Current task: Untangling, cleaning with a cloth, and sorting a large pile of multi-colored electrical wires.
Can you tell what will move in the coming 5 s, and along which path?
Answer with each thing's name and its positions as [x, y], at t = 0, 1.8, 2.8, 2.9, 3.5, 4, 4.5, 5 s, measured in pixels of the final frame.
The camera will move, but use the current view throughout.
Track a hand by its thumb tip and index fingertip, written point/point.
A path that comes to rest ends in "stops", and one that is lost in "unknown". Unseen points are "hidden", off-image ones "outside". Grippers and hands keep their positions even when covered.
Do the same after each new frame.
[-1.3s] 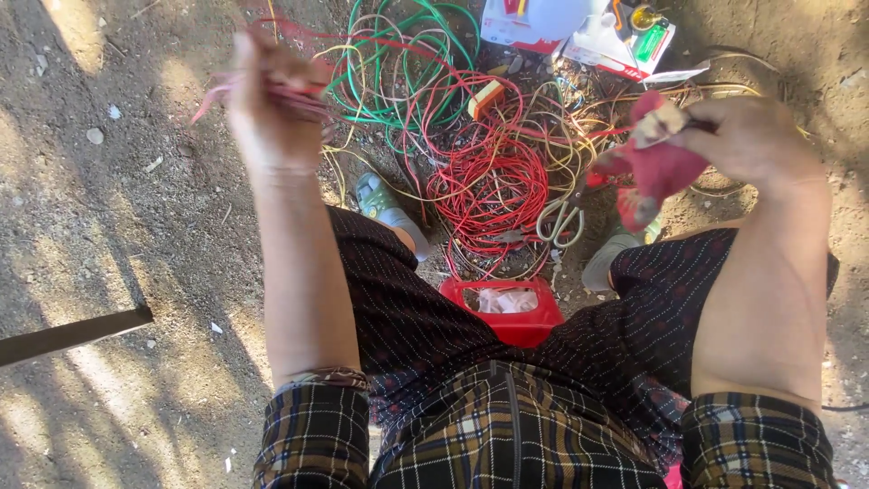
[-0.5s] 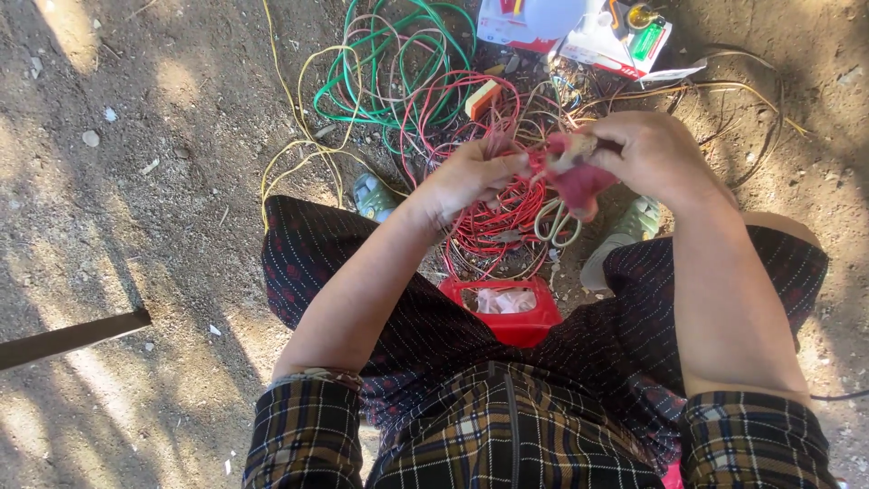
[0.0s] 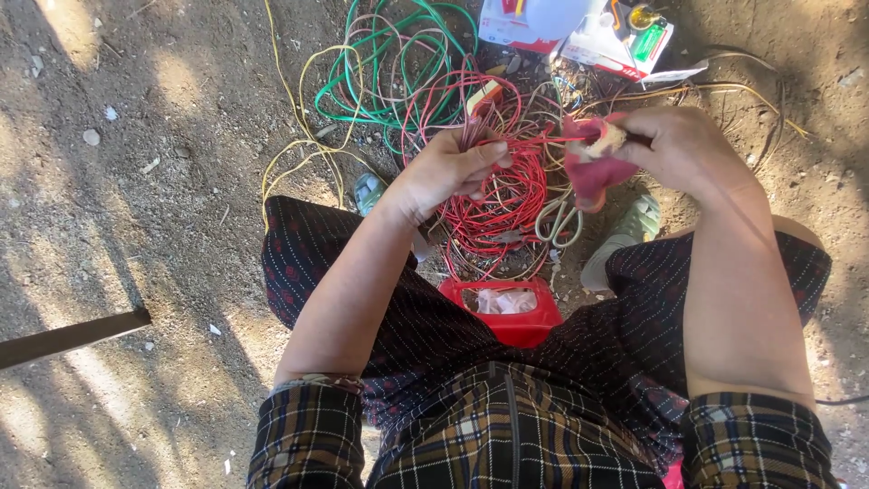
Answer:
red and beige cloth: [597, 158] [589, 124] [552, 176] [553, 176] [552, 179] [551, 185] [567, 174] [551, 174]
pink and red cable with red socket: [481, 136] [464, 127] [432, 108] [428, 108] [415, 110] [488, 137] [476, 126] [473, 123]
left hand: [504, 148]/[504, 161] [487, 136]/[500, 134] [452, 96]/[460, 98] [443, 93]/[450, 96] [430, 87]/[435, 94] [546, 172]/[543, 150] [510, 131]/[503, 134] [509, 126]/[505, 130]
right hand: [609, 153]/[603, 139] outside [565, 173]/[550, 168] [564, 174]/[551, 171] [575, 155]/[565, 140] [531, 185]/[535, 164] [569, 139]/[565, 122] [544, 153]/[539, 140]

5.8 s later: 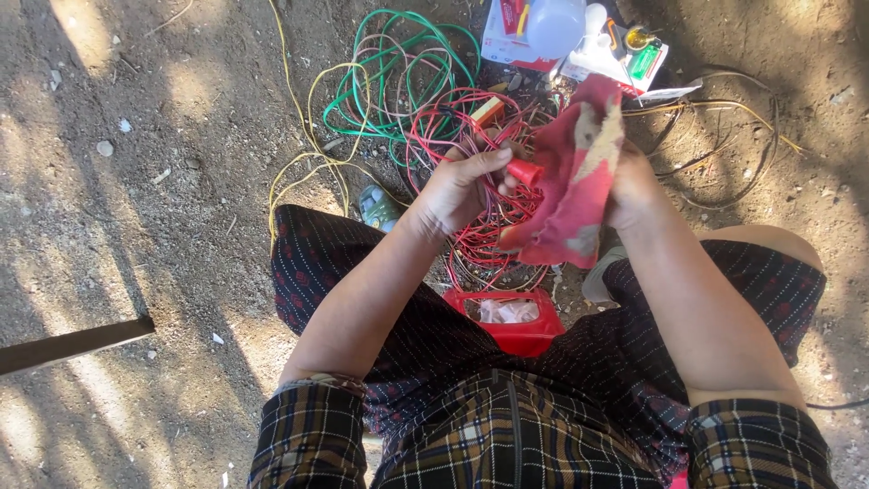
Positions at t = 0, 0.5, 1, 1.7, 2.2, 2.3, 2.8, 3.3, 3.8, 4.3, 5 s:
red and beige cloth: [573, 174] [568, 177] [560, 181] [542, 205] [547, 203] [560, 178] [627, 114] [531, 162] [509, 217] [506, 211] [492, 218]
pink and red cable with red socket: [482, 149] [486, 147] [491, 151] [494, 152] [490, 153] [479, 146] [384, 107] [327, 108] [315, 102] [326, 89] [329, 90]
left hand: [511, 161]/[509, 153] [507, 154]/[505, 148] [522, 165]/[522, 153] [519, 161]/[515, 164] [523, 157]/[522, 162] [509, 144]/[511, 152] [426, 101]/[420, 115] [360, 90]/[361, 101] [354, 88]/[355, 100] [365, 83]/[360, 93] [369, 90]/[364, 93]
right hand: [559, 153]/[557, 145] [561, 169]/[545, 167] [560, 161]/[546, 157] [522, 196]/[528, 176] [541, 171]/[544, 160] [574, 138]/[572, 138] [643, 86]/[645, 71] [540, 153]/[535, 149] [530, 214]/[540, 211] [520, 195]/[529, 193] [501, 218]/[503, 212]

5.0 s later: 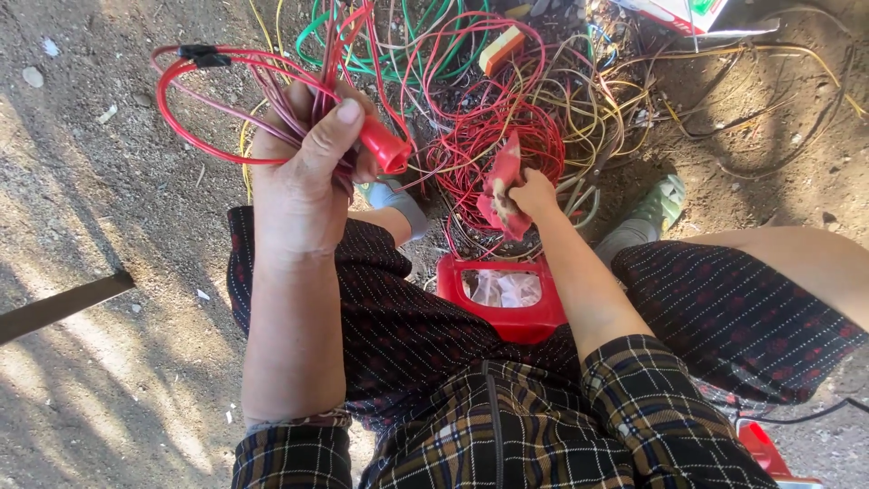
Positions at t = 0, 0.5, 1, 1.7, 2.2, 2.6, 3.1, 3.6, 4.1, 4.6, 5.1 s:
red and beige cloth: [504, 190] [503, 188] [499, 190] [494, 198] [510, 204] [516, 199] [564, 246] [580, 256] [607, 268] [609, 293] [604, 279]
pink and red cable with red socket: [292, 109] [292, 108] [290, 112] [311, 106] [316, 119] [377, 160] [460, 194] [520, 218] [497, 215] [485, 238] [471, 228]
left hand: [354, 107]/[347, 107] [356, 106]/[347, 121] [356, 109]/[343, 120] [373, 105]/[366, 106] [383, 116]/[384, 114] [448, 140]/[442, 138] [523, 188]/[514, 168] [542, 214]/[540, 188] [540, 209]/[542, 209] [545, 262]/[542, 260] [519, 244]/[518, 245]
right hand: [515, 192]/[517, 183] [511, 183]/[515, 171] [512, 212]/[510, 210] [508, 214]/[521, 161] [513, 211]/[519, 194] [518, 188]/[520, 172] [550, 259]/[553, 205] [579, 247]/[578, 226] [592, 269]/[593, 221] [586, 308]/[574, 251] [596, 282]/[592, 203]

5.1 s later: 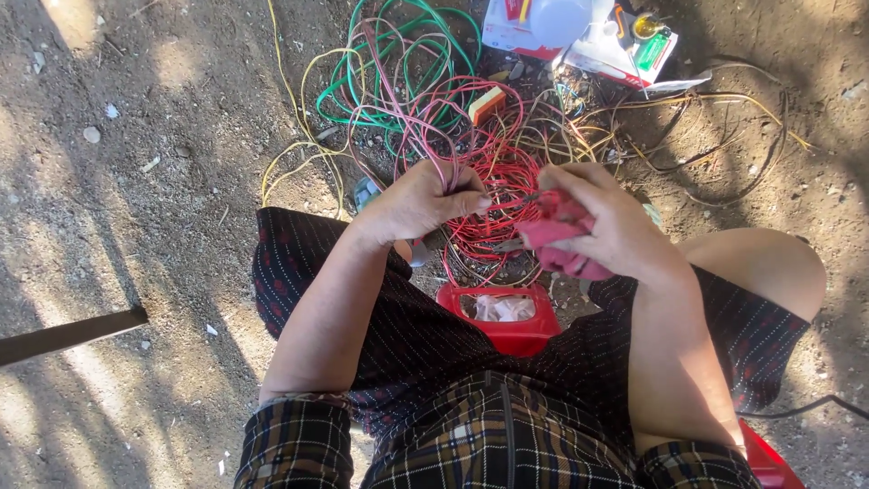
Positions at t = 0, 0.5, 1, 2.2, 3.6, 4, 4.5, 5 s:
red and beige cloth: [559, 238] [590, 211] [675, 158] [842, 234] [754, 211] [768, 211] [803, 198] [798, 200]
pink and red cable with red socket: [441, 170] [435, 159] [368, 89] [713, 144] [635, 160] stops
left hand: [485, 205]/[487, 209] [478, 193]/[473, 196] [391, 100]/[394, 106] [698, 153]/[695, 132] [433, 146]/[421, 144] [473, 133]/[489, 104] [532, 183]/[552, 160] [523, 182]/[534, 174]
right hand: [554, 242]/[542, 176] [598, 190]/[582, 165] [723, 159]/[706, 126] outside [801, 196]/[791, 167] [815, 204]/[803, 172] [856, 192]/[824, 167] [853, 193]/[820, 175]

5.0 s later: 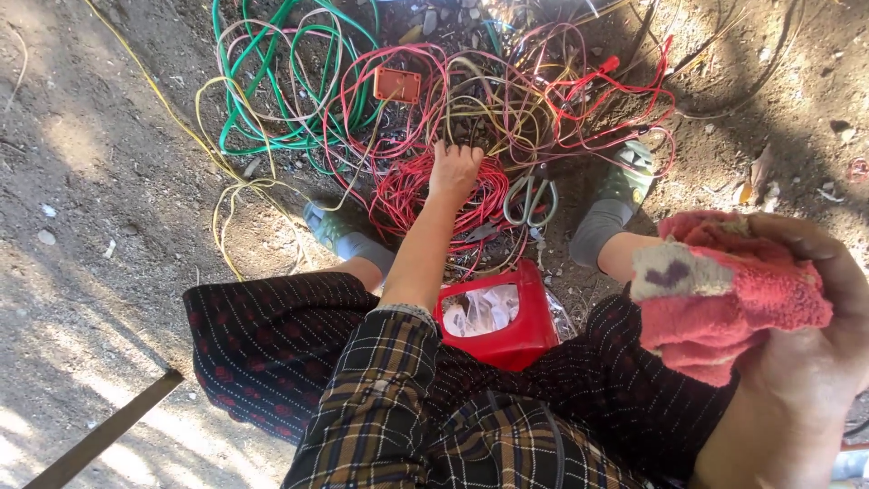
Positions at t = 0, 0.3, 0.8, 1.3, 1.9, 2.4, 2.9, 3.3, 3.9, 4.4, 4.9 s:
red and beige cloth: [724, 292] [712, 309] [683, 349] [684, 376] outside outside [469, 458] [466, 465] [460, 470] stops
coil of red wire: [440, 193] [435, 203] [434, 245] [460, 317] [355, 327] [361, 331] [398, 317] [360, 330] [384, 336] [386, 327] [387, 322]
left hand: [463, 169]/[471, 158] [462, 182]/[465, 177] [468, 266]/[467, 258] [452, 369]/[444, 356] [353, 382]/[368, 324] [366, 383]/[365, 325] [418, 379]/[419, 333] [371, 392]/[369, 342] [433, 434]/[413, 366] [432, 402]/[412, 350] [432, 395]/[414, 348]
right hand: [789, 310]/[764, 230] [757, 318]/[756, 242] [726, 354]/[727, 280] [732, 385]/[737, 314] outside/[613, 401] outside/[501, 441] [474, 421]/[425, 406] [474, 426]/[427, 416] [464, 428]/[416, 416] stops

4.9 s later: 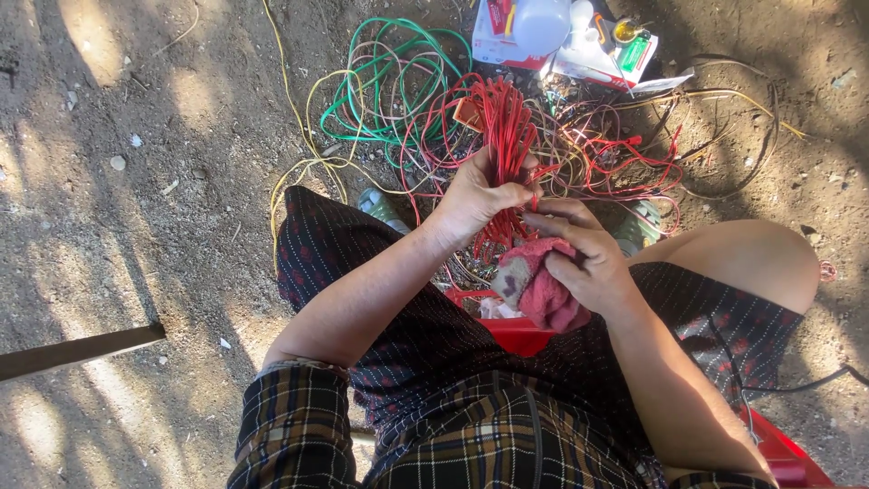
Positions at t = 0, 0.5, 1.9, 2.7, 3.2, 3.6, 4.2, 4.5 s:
red and beige cloth: [540, 283] [541, 286] [547, 281] [550, 288] [554, 285] [556, 285] [581, 269] [574, 291]
left hand: [540, 199]/[536, 159] [538, 198]/[535, 163] [533, 194]/[532, 159] [534, 186]/[521, 152] [551, 221]/[545, 177] [547, 205]/[541, 169] [524, 180]/[510, 144] [528, 185]/[515, 148]
right hand: [549, 251]/[528, 216] [550, 254]/[527, 215] [560, 246]/[548, 202] [556, 255]/[538, 215] [565, 250]/[556, 204] [566, 251]/[562, 200] [602, 238]/[612, 182] [584, 259]/[577, 208]

